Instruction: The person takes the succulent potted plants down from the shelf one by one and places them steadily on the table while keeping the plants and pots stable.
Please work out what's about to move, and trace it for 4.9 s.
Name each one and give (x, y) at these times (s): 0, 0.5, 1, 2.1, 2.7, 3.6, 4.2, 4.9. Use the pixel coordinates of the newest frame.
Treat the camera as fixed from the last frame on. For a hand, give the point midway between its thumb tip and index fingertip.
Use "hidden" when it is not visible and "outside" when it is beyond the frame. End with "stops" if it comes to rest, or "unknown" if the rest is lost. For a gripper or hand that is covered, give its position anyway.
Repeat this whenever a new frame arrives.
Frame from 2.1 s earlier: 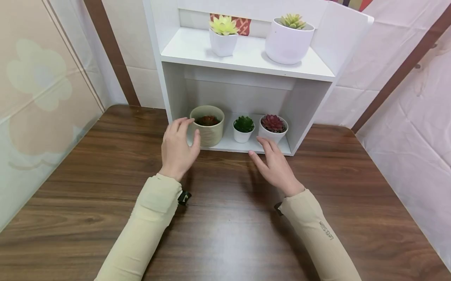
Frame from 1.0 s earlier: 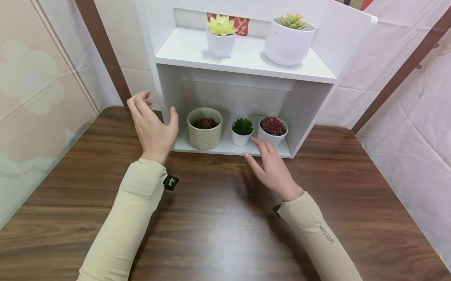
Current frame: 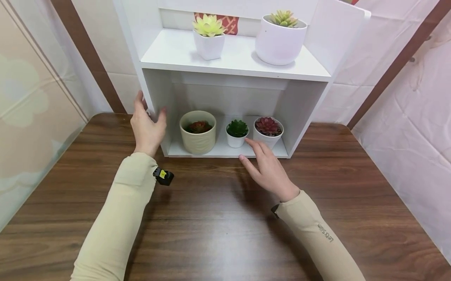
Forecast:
left hand: (144, 99) (145, 98) (149, 103) (151, 106) stops
right hand: (234, 148) (232, 148) (231, 147) (232, 141) (237, 128) (232, 112) (234, 98) (230, 81)

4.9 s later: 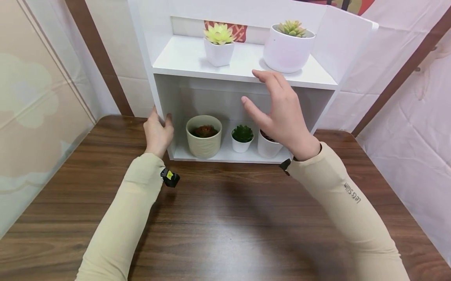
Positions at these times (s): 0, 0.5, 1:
right hand: (239, 87) (238, 75) (234, 67)

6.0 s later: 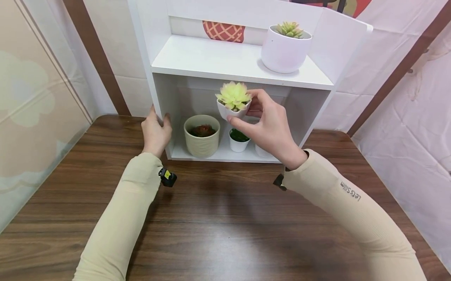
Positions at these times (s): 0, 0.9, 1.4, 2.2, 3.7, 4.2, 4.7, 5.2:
small white pot with yellow-green succulent: (233, 102) (223, 123) (222, 131) (219, 146) (218, 163) (215, 168) (215, 171) (215, 172)
right hand: (227, 108) (219, 129) (217, 136) (214, 150) (213, 166) (211, 171) stops

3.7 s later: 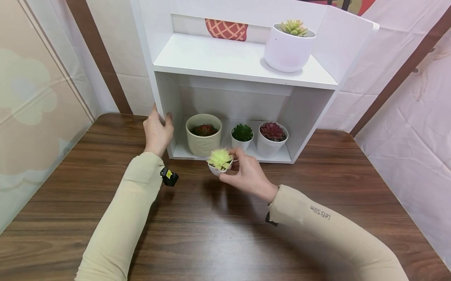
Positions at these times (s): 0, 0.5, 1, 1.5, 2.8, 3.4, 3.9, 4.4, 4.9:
small white pot with yellow-green succulent: (220, 163) (217, 168) (217, 170) (217, 172) (220, 174) stops
right hand: (215, 165) (213, 171) (212, 172) (213, 173) (215, 178) (215, 178) (214, 177) (216, 170) (219, 162)

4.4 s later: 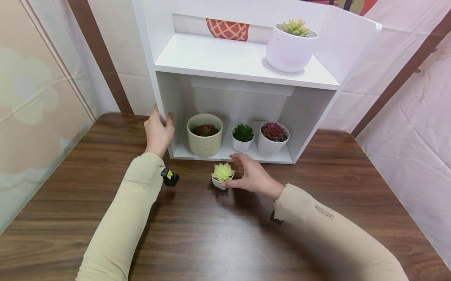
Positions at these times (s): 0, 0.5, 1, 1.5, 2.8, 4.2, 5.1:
right hand: (217, 170) (220, 163) (222, 153) (225, 142) (248, 111) (282, 76) (295, 60)

